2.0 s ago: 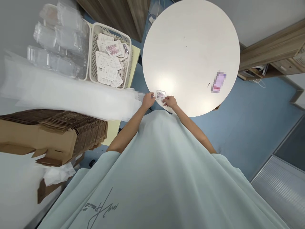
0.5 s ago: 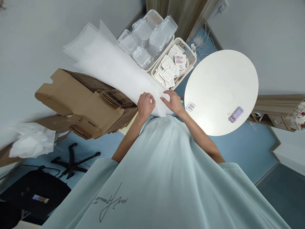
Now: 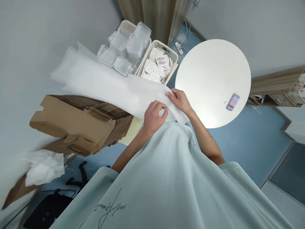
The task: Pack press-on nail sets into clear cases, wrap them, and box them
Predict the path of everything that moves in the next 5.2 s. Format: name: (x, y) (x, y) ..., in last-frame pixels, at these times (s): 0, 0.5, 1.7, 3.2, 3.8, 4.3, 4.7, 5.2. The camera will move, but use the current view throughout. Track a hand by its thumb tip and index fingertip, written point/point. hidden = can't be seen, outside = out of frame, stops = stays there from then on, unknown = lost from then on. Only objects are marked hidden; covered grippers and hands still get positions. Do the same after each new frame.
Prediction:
white foam wrapping sheet: (126, 89) (201, 84) (199, 96) (199, 97) (199, 93) (197, 89) (198, 92) (198, 92)
left hand: (166, 108)/(166, 110) (196, 104)/(189, 92) (186, 103)/(189, 97) (192, 111)/(194, 105) (192, 110)/(193, 103) (188, 106)/(187, 106) (189, 104)/(186, 106) (189, 104)/(188, 103)
right hand: (164, 91)/(171, 99) (225, 97)/(216, 102) (206, 105)/(206, 107) (202, 117)/(201, 119) (193, 111)/(191, 112) (187, 111)/(187, 112) (193, 110)/(194, 111) (192, 109)/(191, 111)

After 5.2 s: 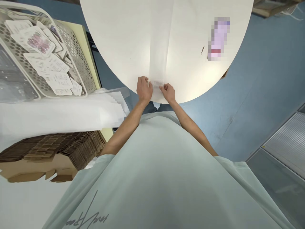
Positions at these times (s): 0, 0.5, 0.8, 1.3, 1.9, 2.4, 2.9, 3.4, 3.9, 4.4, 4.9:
white foam wrapping sheet: (160, 51) (160, 53) (157, 54) (154, 52) (152, 49) (152, 43) (154, 50) (154, 59) (153, 56) (153, 53) (154, 76)
left hand: (150, 81)/(149, 79) (165, 101)/(163, 85) (155, 93)/(161, 85) (156, 93)/(160, 84) (152, 79)/(150, 80) (156, 73)/(155, 69) (159, 84)/(158, 74) (154, 87)/(153, 79) (152, 78)/(149, 74) (155, 77)/(156, 67) (154, 99)/(155, 85)
right hand: (159, 85)/(161, 87) (157, 84)/(163, 89) (162, 84)/(164, 89) (168, 90)/(160, 84) (162, 78)/(161, 78) (156, 73)/(155, 72) (160, 84)/(155, 74) (159, 86)/(159, 79) (160, 72)/(162, 71) (159, 78)/(155, 69) (160, 96)/(156, 87)

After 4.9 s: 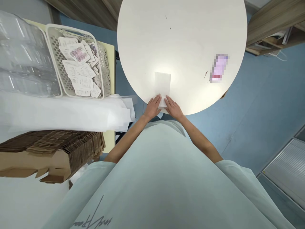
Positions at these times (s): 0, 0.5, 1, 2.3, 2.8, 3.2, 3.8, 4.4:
white foam wrapping sheet: (163, 89) (162, 84) (163, 81) (161, 92) (159, 93) (151, 86) (139, 82) (140, 83)
left hand: (160, 109)/(162, 97) (159, 95)/(157, 97) (161, 87)/(163, 81) (159, 93)/(156, 90) (159, 99)/(155, 97) (147, 93)/(147, 87) (135, 89)/(133, 84) (128, 124)/(126, 120)
right hand: (166, 107)/(163, 99) (166, 94)/(167, 93) (167, 88)/(164, 83) (165, 89)/(165, 86) (165, 94)/(165, 94) (154, 91)/(157, 92) (150, 91)/(152, 90) (152, 105)/(153, 105)

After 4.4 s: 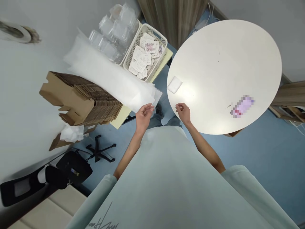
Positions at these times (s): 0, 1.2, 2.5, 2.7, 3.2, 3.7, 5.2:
brown cardboard mailer box: (64, 97) (63, 99) (28, 95) outside (149, 83) (207, 99) (201, 95)
left hand: (153, 108)/(151, 105) (94, 113)/(93, 110) (20, 121)/(25, 110) outside (144, 111)/(154, 105) (198, 111)/(207, 112) (183, 105)/(186, 95)
right hand: (177, 105)/(176, 107) (97, 122)/(108, 121) (105, 118)/(101, 107) (94, 111)/(97, 100) (183, 120)/(204, 92) (224, 109)/(229, 104) (191, 110)/(207, 97)

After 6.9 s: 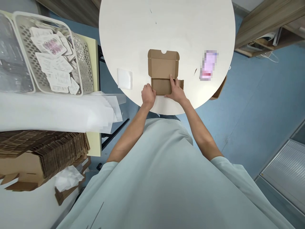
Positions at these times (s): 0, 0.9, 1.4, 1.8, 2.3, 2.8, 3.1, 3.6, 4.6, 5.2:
white foam wrapping sheet: (125, 79) (125, 79) (125, 79) (125, 76) (127, 79) (157, 90) (163, 88) (164, 89) (168, 85) (168, 85)
brown cardboard mailer box: (163, 74) (166, 75) (165, 76) (166, 75) (166, 75) (166, 75) (166, 75) (166, 75) (167, 74) (168, 78)
left hand: (153, 91)/(153, 89) (153, 90)/(153, 88) (153, 90)/(152, 91) (134, 81)/(132, 80) (132, 82)/(121, 78) (156, 89)/(152, 83) (159, 88)/(154, 79) (161, 89)/(159, 84) (160, 67)/(151, 54) (158, 78)/(156, 70)
right hand: (161, 94)/(170, 73) (173, 89)/(174, 90) (176, 91)/(175, 93) (178, 90)/(179, 95) (177, 90)/(177, 95) (161, 90)/(164, 84) (166, 89)/(167, 90) (168, 91)/(168, 93) (179, 68)/(179, 64) (180, 81)/(178, 74)

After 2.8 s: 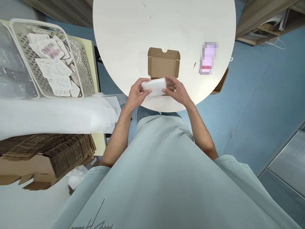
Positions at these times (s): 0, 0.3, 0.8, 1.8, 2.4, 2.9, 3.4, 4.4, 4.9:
white foam wrapping sheet: (154, 87) (161, 85) (163, 86) (165, 82) (165, 82) hidden hidden hidden hidden
brown cardboard mailer box: (164, 69) (164, 69) (164, 69) (164, 70) (166, 74) (165, 82) (163, 83) (162, 79) (162, 85)
left hand: (155, 87)/(150, 81) (158, 86)/(152, 76) (161, 87)/(158, 82) (157, 64)/(148, 51) (156, 76)/(153, 67) (156, 91)/(157, 89) unknown
right hand: (160, 87)/(162, 81) (165, 86)/(166, 87) (168, 87)/(167, 90) (177, 63)/(178, 59) (178, 76)/(176, 69) (176, 93)/(174, 92) (173, 93)/(172, 92) (172, 89)/(172, 82) (175, 84)/(173, 81)

